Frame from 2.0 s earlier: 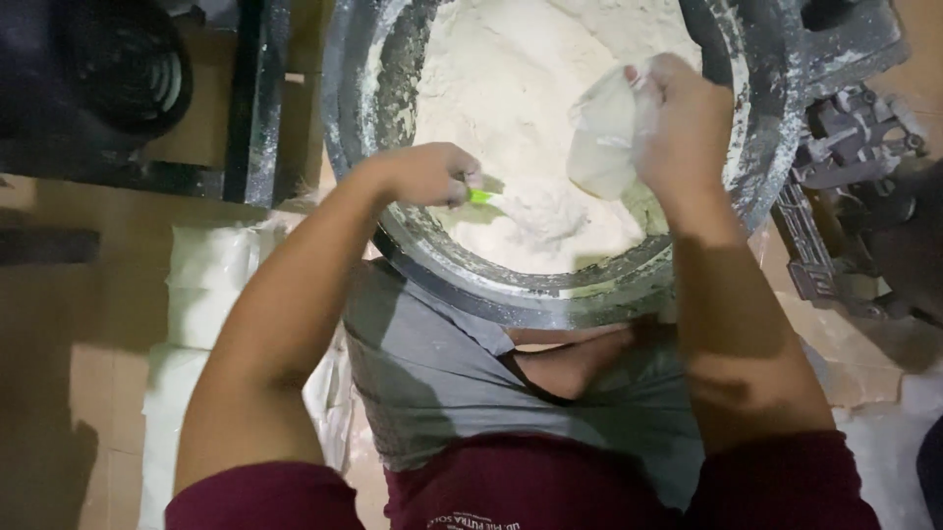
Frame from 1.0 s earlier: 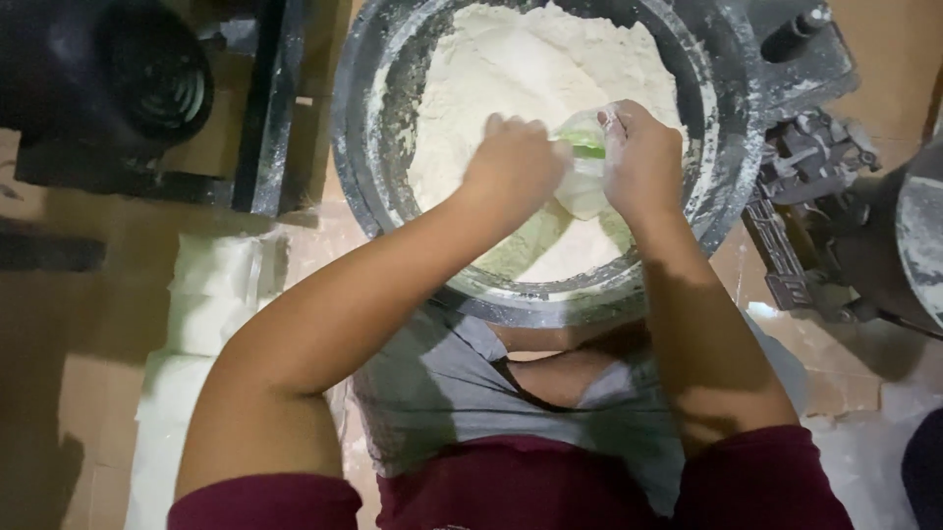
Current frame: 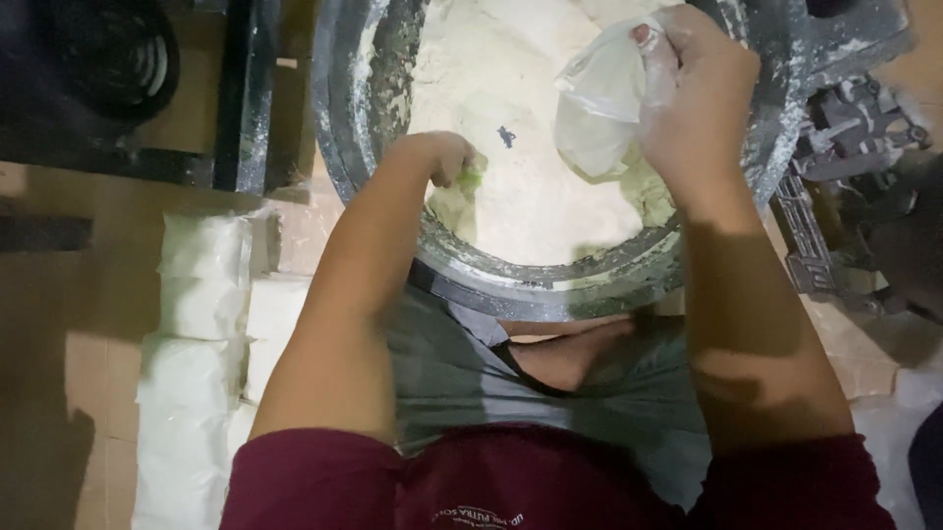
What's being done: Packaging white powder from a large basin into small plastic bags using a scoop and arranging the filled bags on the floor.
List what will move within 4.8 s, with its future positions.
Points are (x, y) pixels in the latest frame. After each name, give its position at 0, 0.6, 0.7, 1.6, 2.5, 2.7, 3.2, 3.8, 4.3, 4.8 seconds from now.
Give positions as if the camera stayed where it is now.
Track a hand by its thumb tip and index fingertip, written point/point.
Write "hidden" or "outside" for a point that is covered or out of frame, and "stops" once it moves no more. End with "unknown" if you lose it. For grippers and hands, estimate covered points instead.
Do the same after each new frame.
green plastic scoop: (470, 177) (509, 193) (500, 179) (591, 110) (514, 206) (510, 222) (499, 182) (582, 116) (496, 99) (476, 179)
small clear plastic bag: (601, 107) (605, 130) (602, 129) (599, 129) (596, 118) (599, 127) (594, 131) (584, 142) (591, 129) (600, 138)
left hand: (437, 177)/(456, 176) (429, 181)/(438, 180) (412, 170)/(426, 171) (561, 115)/(559, 129) (482, 205)/(494, 202) (477, 217)/(492, 223) (409, 172)/(422, 176) (562, 89)/(552, 83) (426, 162)/(434, 157) (590, 77)/(586, 51)
right hand: (650, 40)/(645, 31) (643, 68)/(631, 70) (635, 75)/(622, 78) (613, 76)/(603, 66) (648, 78)/(640, 51) (641, 81)/(633, 62) (635, 93)/(615, 70) (613, 104)/(598, 78) (623, 74)/(628, 57) (628, 116)/(628, 82)

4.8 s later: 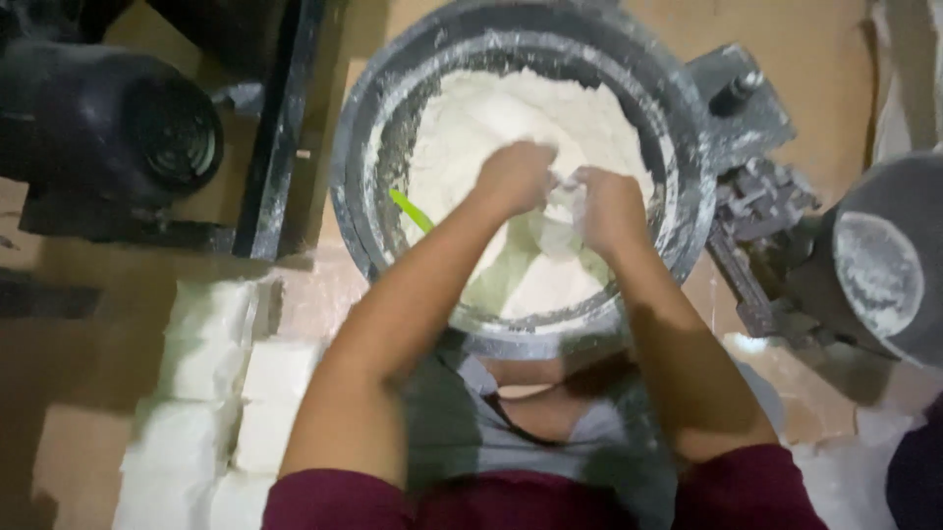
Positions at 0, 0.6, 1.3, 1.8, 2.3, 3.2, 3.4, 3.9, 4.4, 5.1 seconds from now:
small clear plastic bag: (560, 218) (574, 185) (563, 191) (857, 139) outside outside outside outside (269, 269) (197, 462)
left hand: (549, 175)/(544, 159) (514, 144)/(521, 144) (511, 158)/(513, 160) unknown
right hand: (579, 202)/(576, 180) (618, 177)/(605, 167) (595, 174)/(594, 172) (876, 106)/(852, 121) outside outside (894, 334)/outside outside (439, 163)/(441, 149) (275, 404)/(257, 415)

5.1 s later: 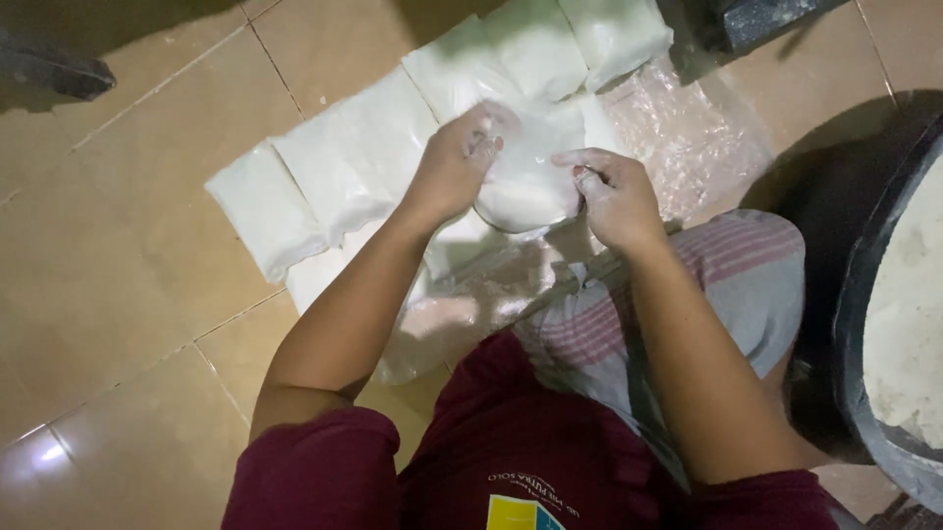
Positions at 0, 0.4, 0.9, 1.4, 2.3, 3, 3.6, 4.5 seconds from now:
green plastic scoop: outside outside outside outside outside outside (807, 224) (865, 311)
small clear plastic bag: (528, 174) (517, 191) (523, 168) (486, 183) (501, 168) (515, 169) stops
left hand: (499, 142)/(506, 130) (500, 200)/(516, 167) (529, 212)/(511, 161) (489, 218)/(466, 200) (533, 216)/(519, 154) (853, 199)/(869, 178) (809, 185)/(821, 152) (838, 250)/(834, 234)
right hand: (582, 175)/(559, 162) (553, 245)/(532, 187) (563, 201)/(557, 185) (508, 192)/(523, 187) (538, 232)/(552, 157) outside outside outside

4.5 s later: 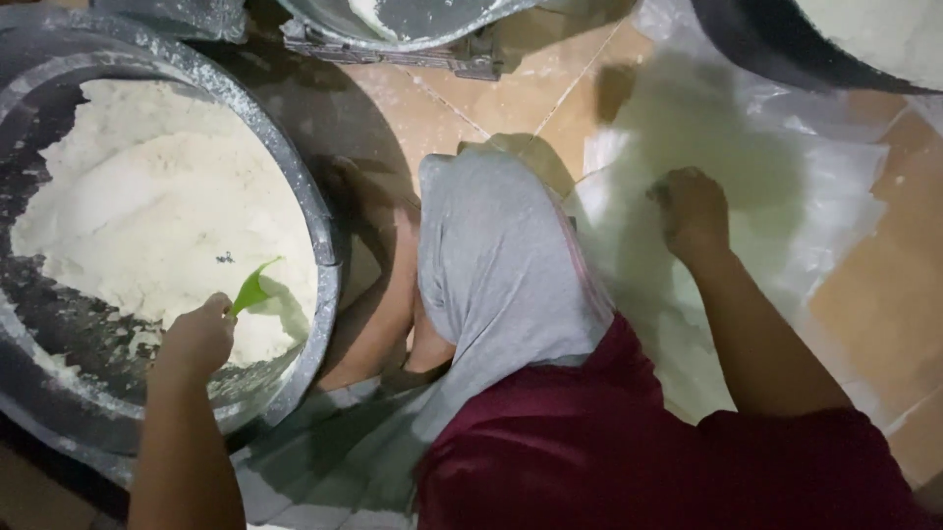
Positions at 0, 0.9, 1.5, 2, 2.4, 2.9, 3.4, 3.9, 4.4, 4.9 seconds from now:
small clear plastic bag: hidden (702, 156) (708, 86) (590, 54) (135, 204) (27, 309) (104, 299) (15, 250) (65, 268) (131, 303)
left hand: (229, 319)/(229, 313) (237, 317)/(235, 315) (228, 322)/(234, 320) (230, 257)/(152, 195) outside outside (105, 336)/(16, 260) (47, 305)/(61, 295) (1, 321)/outside (90, 345)/(91, 346)
right hand: (663, 199)/(667, 197) (724, 168)/(724, 151) (759, 99)/(769, 77) (631, 4)/outside (205, 173)/(131, 100) (208, 283)/(199, 262) (169, 281)/(164, 280) (16, 170)/outside (161, 286)/(172, 288) (143, 323)/(137, 264)

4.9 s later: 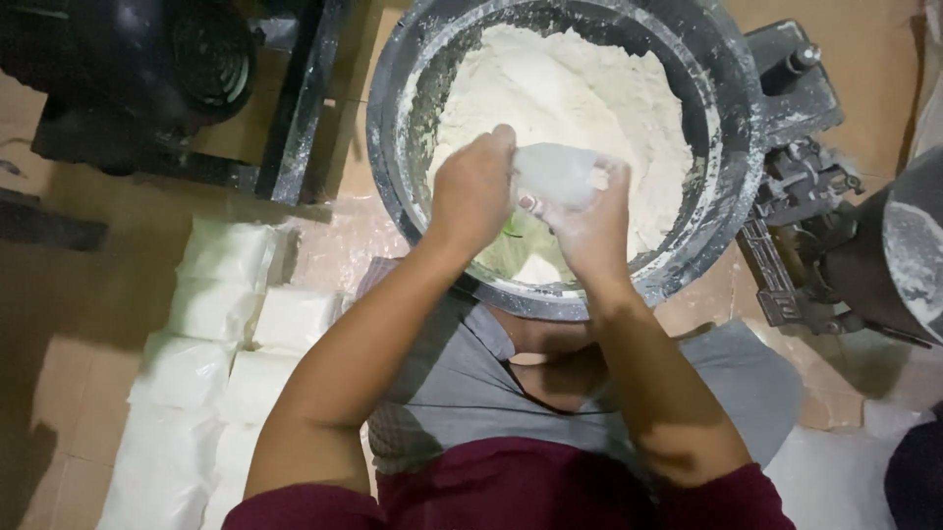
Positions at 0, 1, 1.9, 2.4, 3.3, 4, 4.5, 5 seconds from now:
green plastic scoop: (510, 230) hidden (469, 107) (485, 140) (521, 218) (550, 155) (576, 152) (492, 158)
small clear plastic bag: (556, 177) (576, 193) (664, 167) (675, 146) (643, 157) (573, 178) (582, 174) (595, 164)
left hand: (505, 162)/(503, 162) (540, 186)/(546, 187) (446, 146)/(443, 148) (515, 136)/(516, 133) (473, 207)/(468, 220) (499, 154)/(498, 156) (529, 178)/(526, 176) (454, 172)/(454, 172)
right hand: (537, 189)/(587, 166) (592, 176)/(603, 176) (711, 173)/(718, 143) (731, 137)/(729, 125) (695, 128)/(681, 128) (599, 155)/(583, 148) (612, 142)/(602, 145) (622, 123)/(614, 130)

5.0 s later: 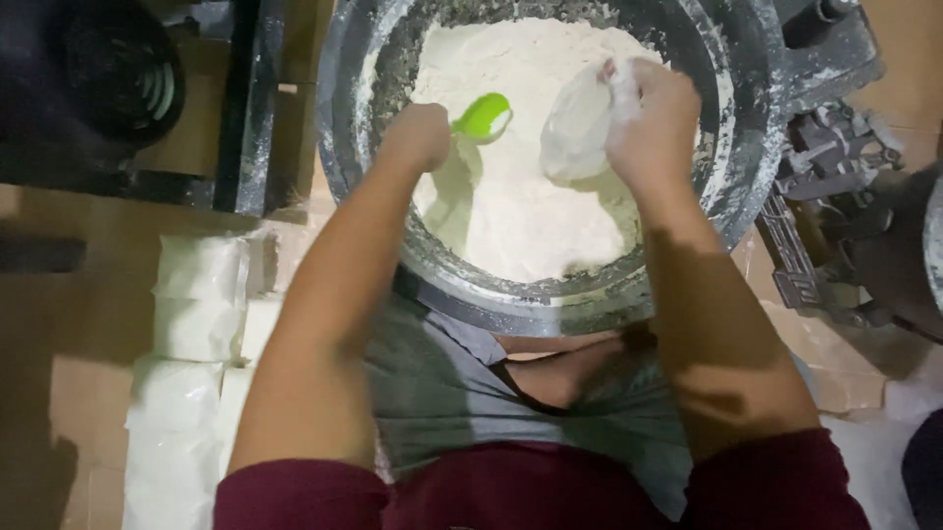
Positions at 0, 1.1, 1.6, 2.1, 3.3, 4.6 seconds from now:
green plastic scoop: (474, 121) (489, 177) (556, 122) (563, 113) (503, 236) (549, 125)
left hand: (432, 141)/(433, 140) (401, 186)/(418, 184) (519, 124)/(505, 115) (507, 155)/(504, 144) (431, 219)/(449, 225) (460, 160)/(468, 154)
right hand: (614, 73)/(605, 82) (596, 97)/(599, 102) (596, 104)/(586, 109) (612, 87)/(612, 90) (616, 79)/(608, 92) (631, 101)/(609, 84)

